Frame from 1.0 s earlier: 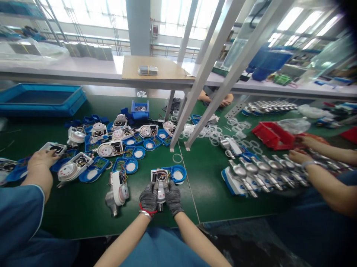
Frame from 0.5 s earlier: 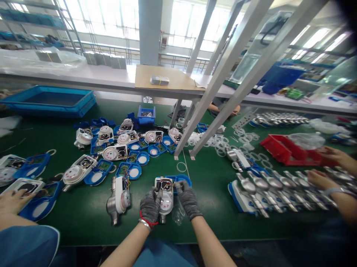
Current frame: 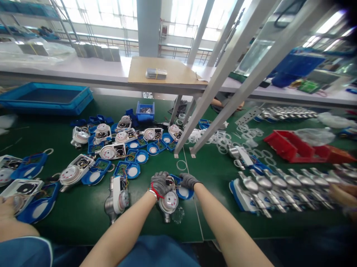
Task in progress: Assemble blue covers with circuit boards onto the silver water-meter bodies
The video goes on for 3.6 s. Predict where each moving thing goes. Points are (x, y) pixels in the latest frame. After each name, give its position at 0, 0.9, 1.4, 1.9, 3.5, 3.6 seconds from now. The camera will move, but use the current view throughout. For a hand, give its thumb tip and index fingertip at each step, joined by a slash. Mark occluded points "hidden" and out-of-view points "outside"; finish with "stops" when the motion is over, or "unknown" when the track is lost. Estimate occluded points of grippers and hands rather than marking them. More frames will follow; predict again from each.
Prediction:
silver water-meter body with white housing: (168, 197) (163, 203) stops
blue cover with circuit board: (179, 185) (175, 187) (176, 180) (172, 193) stops
left hand: (174, 187)/(169, 177) (166, 187)/(160, 180) (170, 187)/(165, 180) (161, 181)/(160, 180) (168, 188)/(166, 183) (167, 186)/(164, 184)

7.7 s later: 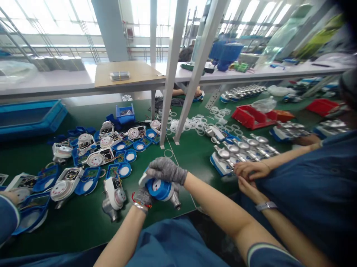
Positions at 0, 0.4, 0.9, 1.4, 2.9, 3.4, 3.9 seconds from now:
silver water-meter body with white housing: (166, 193) (169, 178) (201, 171) (203, 169) stops
blue cover with circuit board: (159, 188) (177, 193) (196, 180) stops
silver water-meter body with white housing: (114, 198) (114, 198) (122, 203) (129, 206) hidden (146, 182) (145, 188)
blue cover with circuit board: (119, 171) (119, 171) (119, 171) (137, 179) hidden (167, 181) (167, 181)
small off-white ring: (102, 173) (102, 173) (102, 173) (102, 173) (156, 166) (166, 160) (156, 178)
right hand: (148, 173)/(150, 175) (183, 178)/(178, 189) (204, 173)/(202, 173) (168, 173)/(166, 171) (156, 162)/(147, 162) (220, 154)/(213, 150) (160, 167)/(159, 168)

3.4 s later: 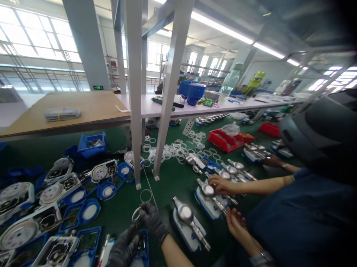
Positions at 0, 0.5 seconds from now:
silver water-meter body with white housing: (108, 254) (104, 266)
small off-white ring: (137, 215) (112, 248)
left hand: (139, 233)/(140, 221) (111, 257)/(103, 245)
right hand: (202, 202)/(193, 197) (128, 229)/(128, 228)

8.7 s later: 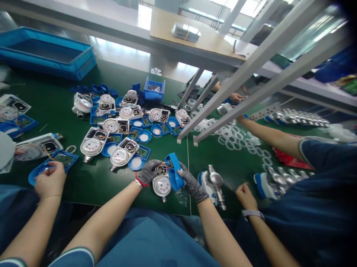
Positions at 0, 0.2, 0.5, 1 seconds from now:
blue cover with circuit board: (175, 171) (173, 172) (169, 173) (168, 174)
right hand: (179, 171)/(175, 161) (175, 172)/(174, 161) (168, 174)/(170, 162) (167, 175)/(170, 162)

